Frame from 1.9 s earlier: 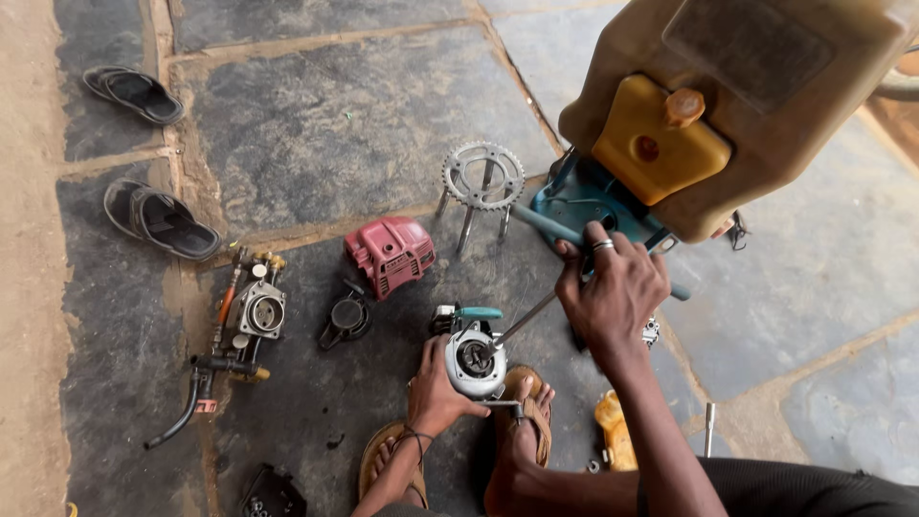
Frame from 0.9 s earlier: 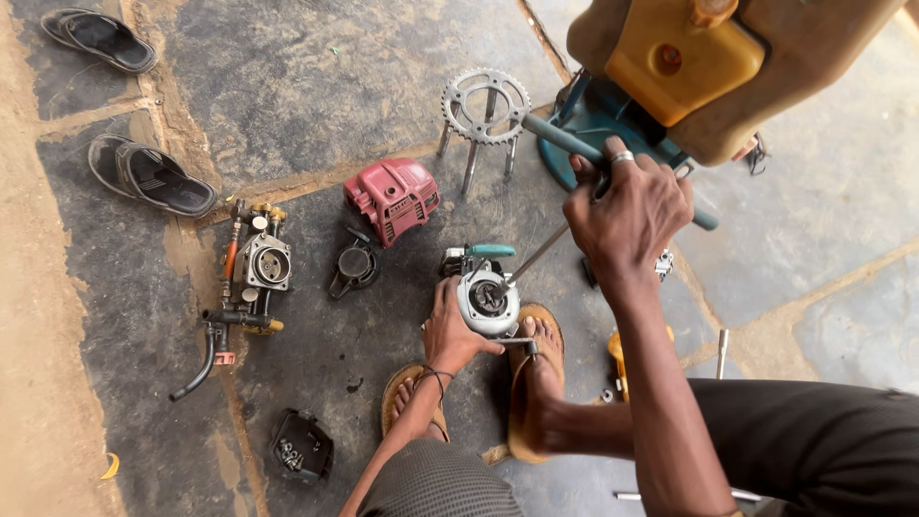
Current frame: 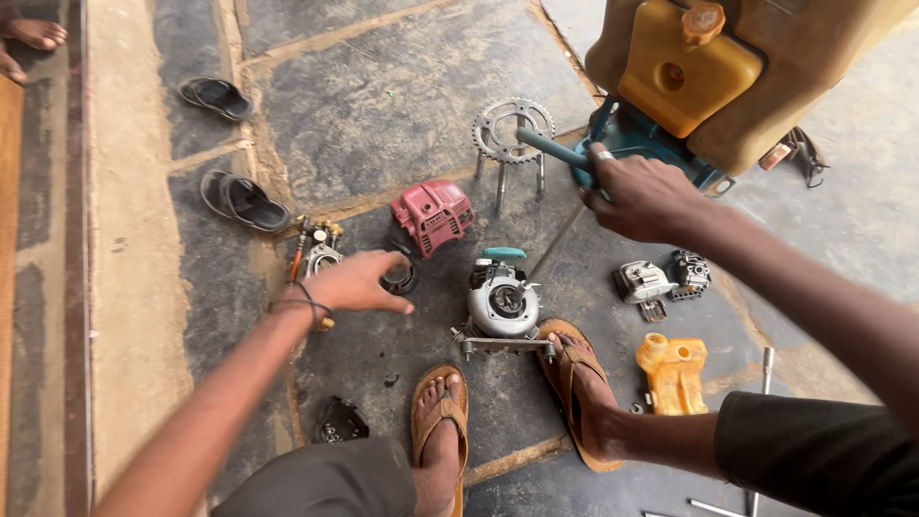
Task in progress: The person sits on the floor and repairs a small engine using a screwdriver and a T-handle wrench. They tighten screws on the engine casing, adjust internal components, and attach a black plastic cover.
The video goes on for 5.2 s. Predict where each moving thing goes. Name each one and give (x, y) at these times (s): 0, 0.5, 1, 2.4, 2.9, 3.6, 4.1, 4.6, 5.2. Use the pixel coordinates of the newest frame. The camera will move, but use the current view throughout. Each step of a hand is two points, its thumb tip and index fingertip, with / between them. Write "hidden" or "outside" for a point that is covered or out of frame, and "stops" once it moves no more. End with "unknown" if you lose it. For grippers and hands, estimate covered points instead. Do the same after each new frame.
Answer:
T-handle wrench with teal grip: (582, 194) (590, 212) (602, 218) (583, 223) (572, 225) (566, 225) (559, 226) (560, 250) (515, 242)
left hand: (407, 311)/(403, 264) (520, 341)/(480, 278) (529, 342)/(481, 279) (520, 346)/(476, 283) (522, 346)/(477, 282) (520, 350)/(470, 283) (522, 341)/(470, 280) (524, 342)/(472, 286) (526, 336)/(467, 290)
right hand: (589, 197)/(606, 173) (628, 211)/(590, 207) (613, 209)/(600, 212) (585, 217)/(585, 206) (569, 185)/(548, 177) (569, 190)/(548, 186) (538, 208)/(530, 194) (550, 258)/(549, 212) (532, 231)/(519, 210)

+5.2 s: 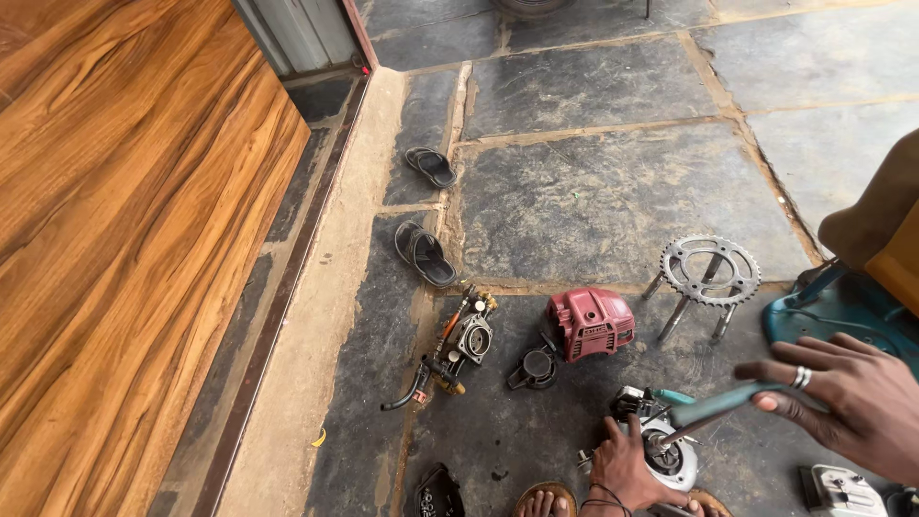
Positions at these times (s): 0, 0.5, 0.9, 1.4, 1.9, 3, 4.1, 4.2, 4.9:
T-handle wrench with teal grip: (725, 405) (733, 421) (754, 414) (794, 416) (855, 405) (778, 368) (753, 353) (768, 353) (771, 402)
small engine with silver casing: (658, 445) (658, 443) (659, 435) (666, 445) (636, 427) (657, 431) stops
left hand: (692, 503)/(625, 415) (691, 498)/(626, 412) (689, 490)/(625, 403) (696, 499)/(635, 407) (688, 468)/(602, 413) (703, 485)/(621, 408) (696, 488)/(625, 407) (697, 488)/(626, 407) (704, 491)/(627, 408)
right hand: (755, 402)/(738, 369) (786, 427)/(789, 400) (777, 430)/(809, 374) (794, 417)/(846, 410) (866, 386)/(893, 410) (774, 348)/(815, 373) (754, 363)/(747, 321) (756, 351)/(755, 337) outside/(722, 500)

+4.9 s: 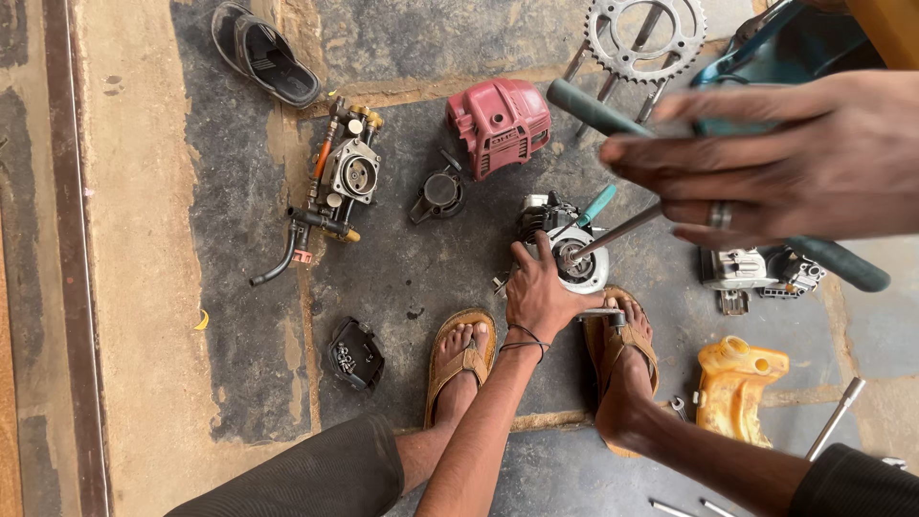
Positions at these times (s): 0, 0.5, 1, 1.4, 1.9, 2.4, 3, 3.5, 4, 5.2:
T-handle wrench with teal grip: (682, 198) (689, 198) (706, 184) (703, 192) (706, 182) (708, 191) (743, 182) (666, 184) (675, 172) (664, 171)
small engine with silver casing: (569, 256) (568, 254) (582, 260) (573, 256) (573, 256) (572, 256) (562, 237) (554, 243) stops
left hand: (610, 300)/(533, 231) (607, 303)/(537, 229) (617, 313)/(551, 231) (610, 311)/(544, 230) (601, 306)/(544, 224) (598, 305)/(540, 223) (600, 262)/(507, 222) (595, 280)/(510, 230) stops
right hand: (613, 325)/(624, 302) (604, 332)/(628, 310) (688, 224)/(704, 203) (730, 204)/(765, 178) (724, 197)/(767, 171) (768, 195)/(805, 180) (730, 168)/(771, 170) (671, 208)/(660, 165) (702, 186)/(702, 151) (629, 340)/(639, 304)

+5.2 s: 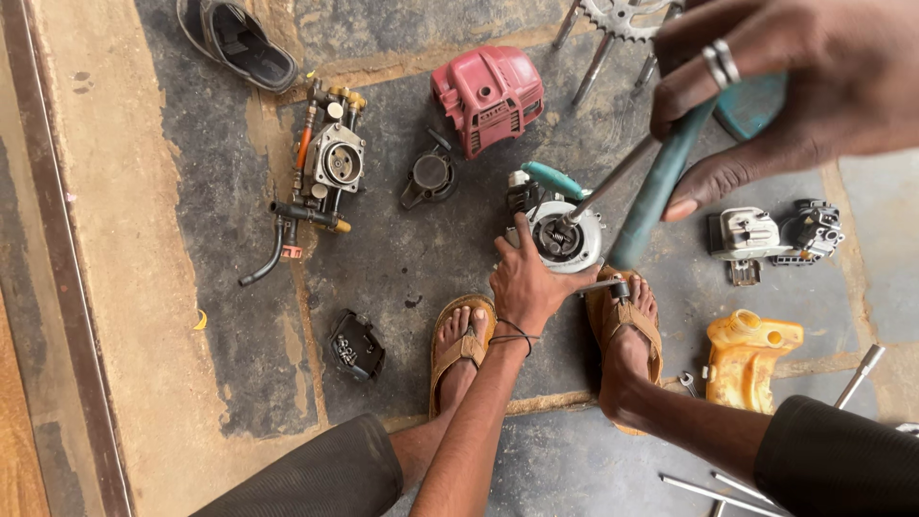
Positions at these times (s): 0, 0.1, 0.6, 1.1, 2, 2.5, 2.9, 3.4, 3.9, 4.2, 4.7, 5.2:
T-handle wrench with teal grip: (672, 144) (665, 145) (630, 157) (637, 146) (727, 140) (722, 134) (731, 132) (737, 132) (753, 134) (753, 138) (781, 140) (777, 169)
left hand: (597, 272)/(511, 212) (595, 272)/(512, 212) (597, 276)/(513, 214) (599, 274)/(515, 212) (594, 279)/(522, 209) (597, 280)/(523, 208) (598, 280)/(526, 204) (594, 284)/(527, 203) (585, 292)/(538, 204) stops
right hand: (633, 326)/(644, 286) (636, 315)/(644, 284) (637, 305)/(646, 284) (631, 329)/(639, 283) (760, 126)/(800, 103) (747, 120)/(789, 105) (741, 110)/(776, 105) (763, 127)/(797, 126) (747, 125)/(806, 131) (753, 134)/(814, 146) (754, 127)/(819, 135) (803, 172)/(828, 144)

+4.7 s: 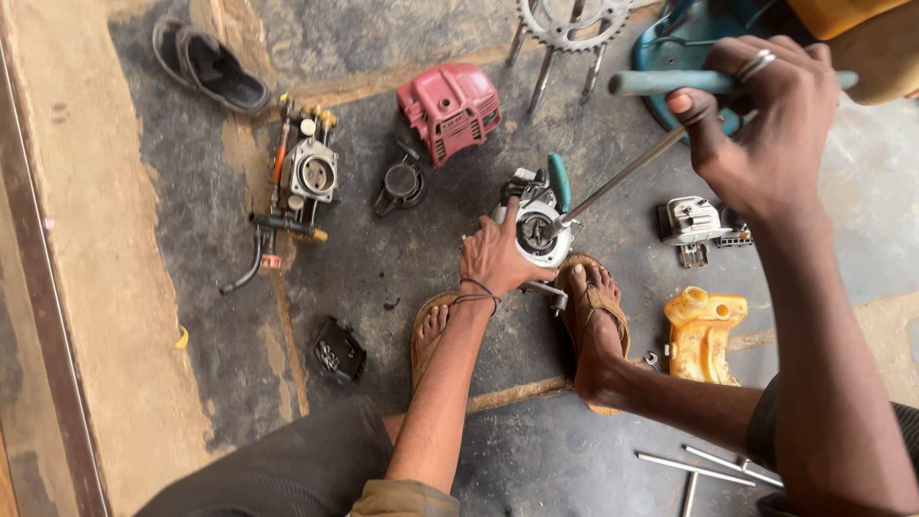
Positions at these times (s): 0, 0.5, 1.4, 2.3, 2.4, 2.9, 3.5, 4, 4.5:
T-handle wrench with teal grip: (689, 112) (694, 137) (679, 159) (708, 155) (704, 144) (698, 136) (690, 134) (661, 121) (810, 144)
right hand: (663, 101)/(721, 107) (708, 136)/(722, 109) (692, 160)/(664, 145) (636, 137)/(691, 135) (641, 100)/(707, 134) (641, 52)/(685, 117) (663, 41)/(681, 115) (632, 48)/(660, 106) (587, 211)/(615, 179)

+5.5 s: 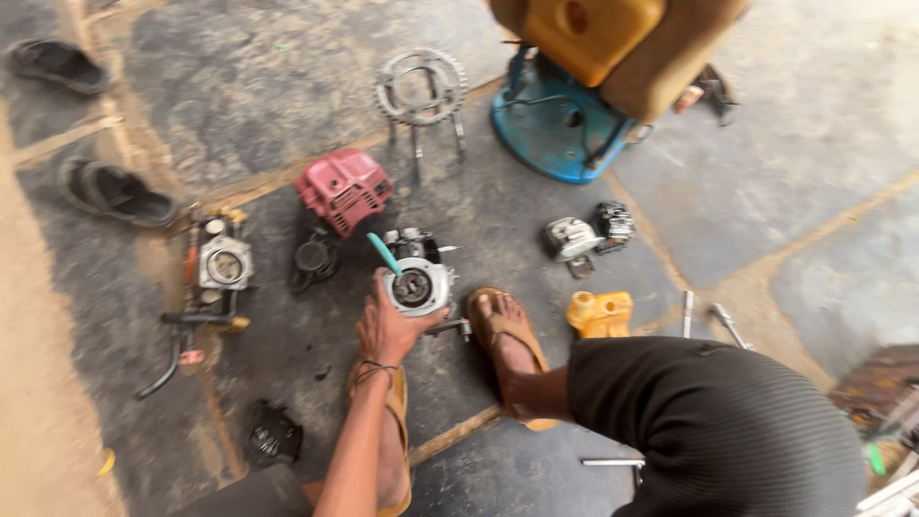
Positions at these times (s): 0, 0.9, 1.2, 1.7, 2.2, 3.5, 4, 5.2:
small engine with silver casing: (416, 280) (417, 294) (413, 296) (400, 280) (410, 304) (397, 280) (410, 290) (434, 287)
teal-handled screwdriver: (386, 256) (386, 256) (386, 256) (314, 289) (288, 240) (470, 277) hidden (487, 265)
left hand: (444, 314)/(380, 267) (451, 323)/(381, 287) (447, 324)/(378, 290) (440, 320)/(369, 292) (444, 319)/(372, 292) (434, 302)/(369, 287) (402, 293)/(375, 294) (398, 316)/(402, 316)
right hand: (498, 308)/(507, 299) (494, 325)/(508, 312) (475, 318)/(483, 291) (396, 333)/(384, 313) (357, 257)/(365, 261) (483, 297)/(474, 285) (435, 281)/(451, 278) (427, 309)/(447, 286)

